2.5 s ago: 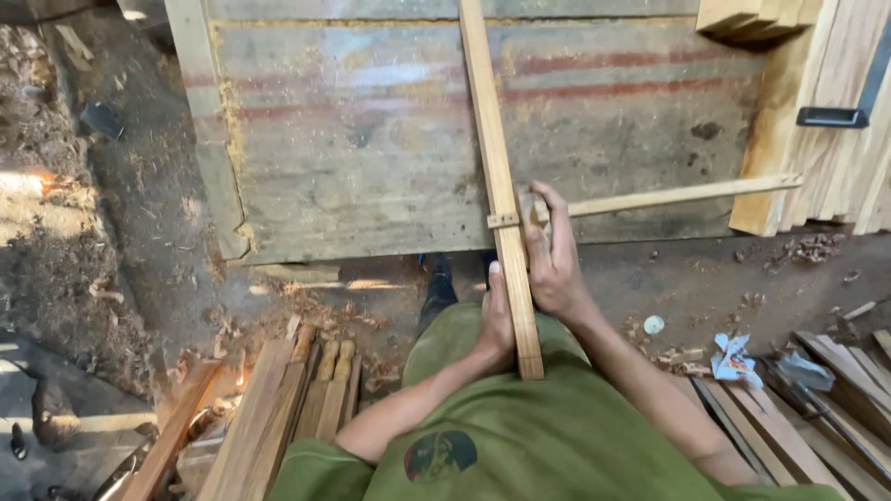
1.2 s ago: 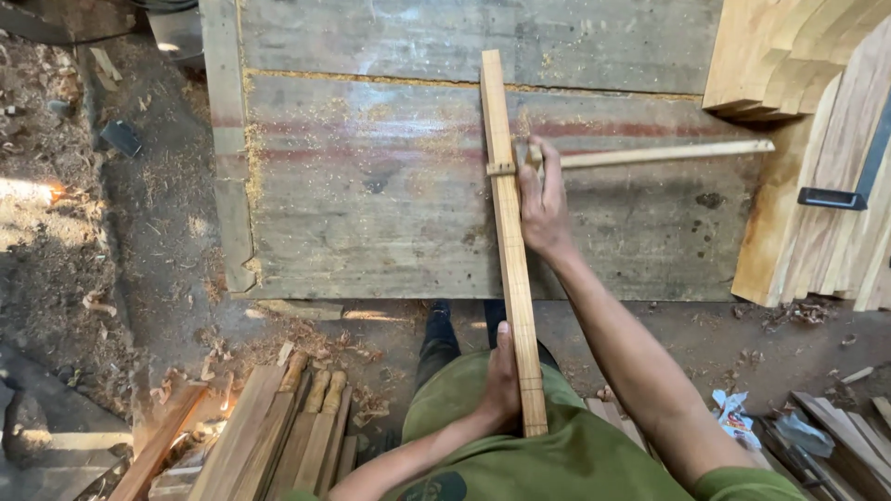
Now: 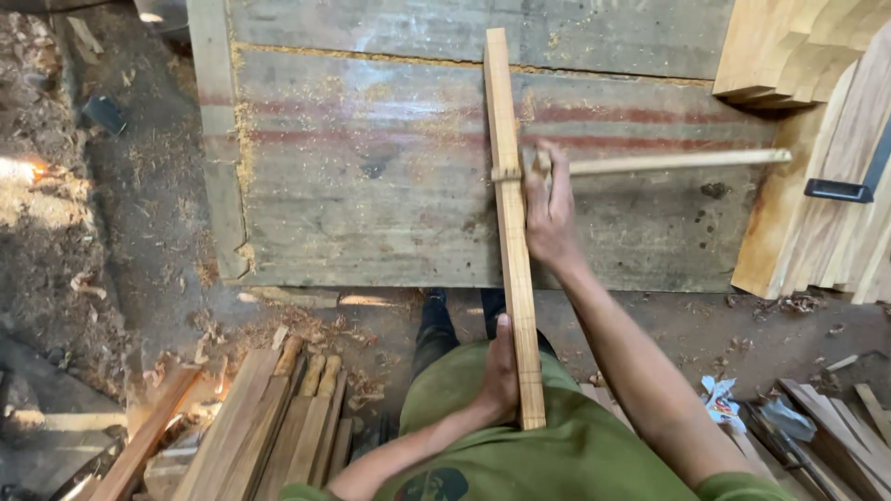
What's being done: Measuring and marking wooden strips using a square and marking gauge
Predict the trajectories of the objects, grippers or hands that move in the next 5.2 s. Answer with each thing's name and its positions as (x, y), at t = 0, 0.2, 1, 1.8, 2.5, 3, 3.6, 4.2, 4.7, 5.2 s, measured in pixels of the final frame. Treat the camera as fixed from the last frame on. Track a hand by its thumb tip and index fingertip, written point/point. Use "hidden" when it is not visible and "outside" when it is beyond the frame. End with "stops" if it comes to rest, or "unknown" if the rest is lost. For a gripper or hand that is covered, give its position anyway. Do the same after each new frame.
wooden strip with pencil marks: (512, 227) (511, 225) (512, 225) (511, 214) (511, 216) (511, 220) (516, 230) (438, 184) (417, 169) (247, 51)
wooden marking gauge with long beam: (626, 164) (628, 157) (617, 91) (616, 54) (617, 91) (615, 78) (613, 56) (745, 156) (729, 194) (691, 162)
left hand: (503, 318)/(529, 349) (501, 316)/(528, 350) (503, 321)/(528, 349) (502, 319)/(527, 350) (500, 317)/(530, 352) (501, 317)/(534, 355) (495, 312)/(524, 337) (478, 343)/(431, 298) (468, 324)/(420, 285) (287, 203)/(273, 197)
right hand: (535, 171)/(536, 139) (532, 167)/(536, 135) (525, 90)/(535, 63) (520, 59)/(526, 38) (524, 91)/(528, 68) (523, 75)/(526, 53) (524, 57)/(527, 36) (695, 175)/(696, 148) (641, 223)/(655, 204) (612, 226)/(625, 213)

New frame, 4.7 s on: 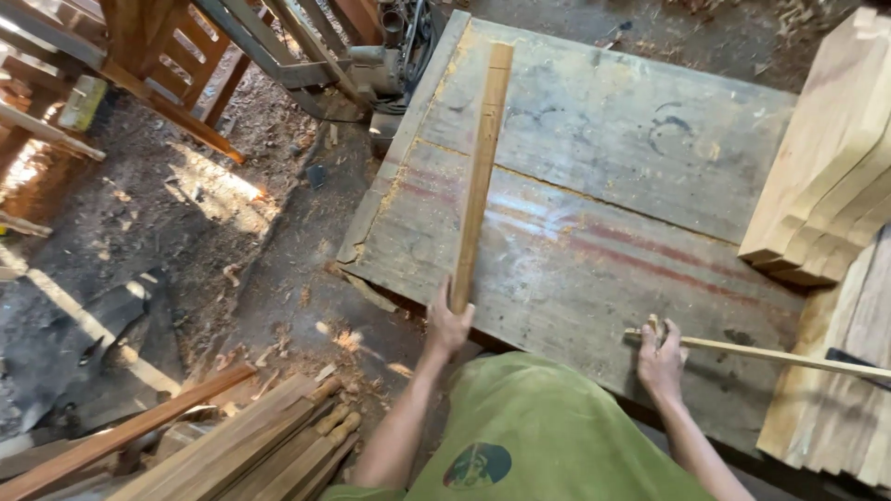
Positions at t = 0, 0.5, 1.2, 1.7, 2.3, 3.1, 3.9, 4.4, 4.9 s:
wooden strip with pencil marks: (479, 178) (423, 134) (405, 174) stops
wooden marking gauge with long beam: (752, 352) (717, 314) (753, 334) (703, 324) (691, 315) (691, 315) (701, 302) (709, 313) (728, 390)
light wooden strip: hidden hidden hidden hidden outside outside (635, 234) (539, 290) (551, 284)
left hand: (475, 309)/(456, 273) (399, 222)/(392, 218) (365, 302)/(351, 302) (518, 389)/(511, 384) (512, 394)/(505, 400) (561, 354)/(544, 354) (610, 345)/(578, 319) (512, 370)/(506, 372) (507, 350)/(532, 377)
right hand: (647, 326)/(665, 319) (624, 325)/(642, 327) (671, 372)/(691, 381) (698, 385)/(713, 392) outside outside (704, 370)/(708, 350) (685, 400)/(693, 377) (633, 386)/(641, 364)

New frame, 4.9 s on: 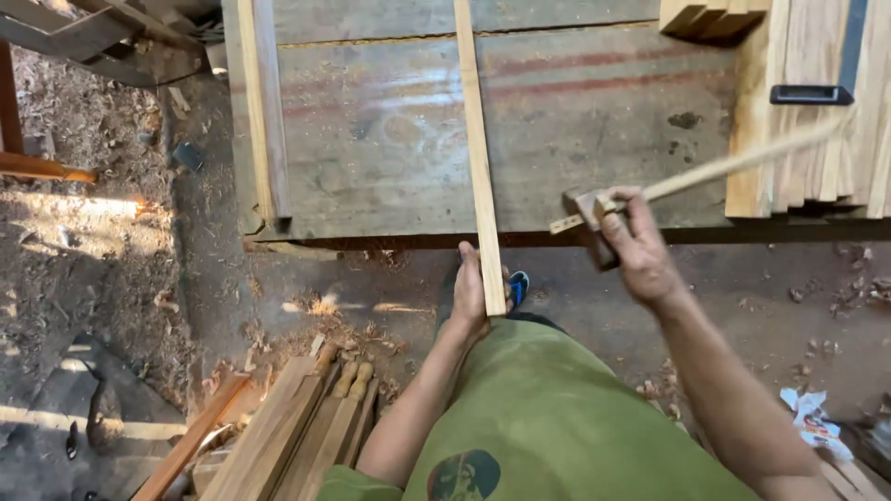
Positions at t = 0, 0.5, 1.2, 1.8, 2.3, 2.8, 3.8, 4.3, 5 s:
wooden marking gauge with long beam: (689, 180) (630, 223) (627, 224) (615, 200) (621, 201) (630, 221) (618, 145) (604, 135) (607, 144)
left hand: (463, 246)/(500, 259) (482, 237)/(503, 249) (478, 243)/(504, 250) (482, 243)/(503, 246) (483, 242)/(505, 245) (484, 236)/(504, 236) (474, 237)/(500, 245) (483, 238)/(499, 243) (482, 231)/(502, 239)
right hand: (602, 219)/(601, 194) (528, 254)/(527, 216) (516, 239)/(516, 208) (507, 210)/(507, 182) (512, 218)/(512, 190) (514, 228)/(513, 197) (511, 142)/(510, 116) (495, 130)/(494, 108) (493, 130)/(494, 109)

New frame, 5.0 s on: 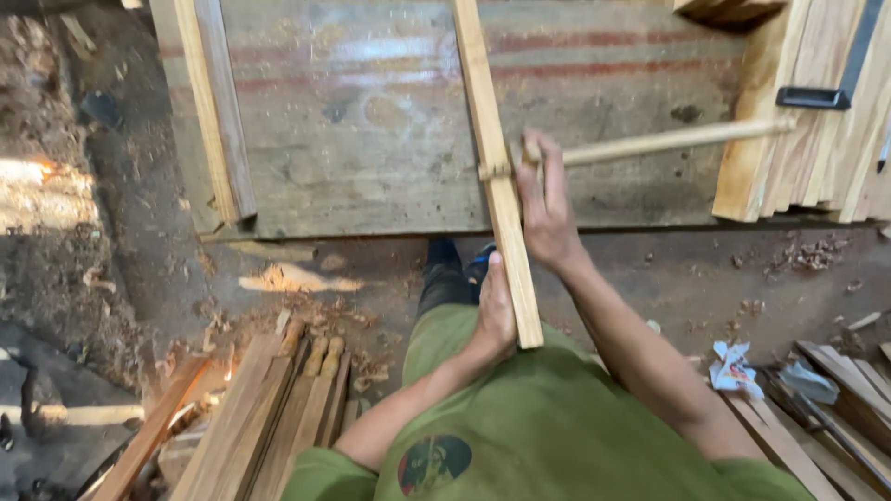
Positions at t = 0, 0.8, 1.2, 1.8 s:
wooden marking gauge with long beam: (624, 145) (623, 127) (616, 119) (622, 99)
right hand: (527, 153)/(525, 122) (524, 149)/(523, 118) (521, 132)/(523, 104) (531, 102)/(528, 73)

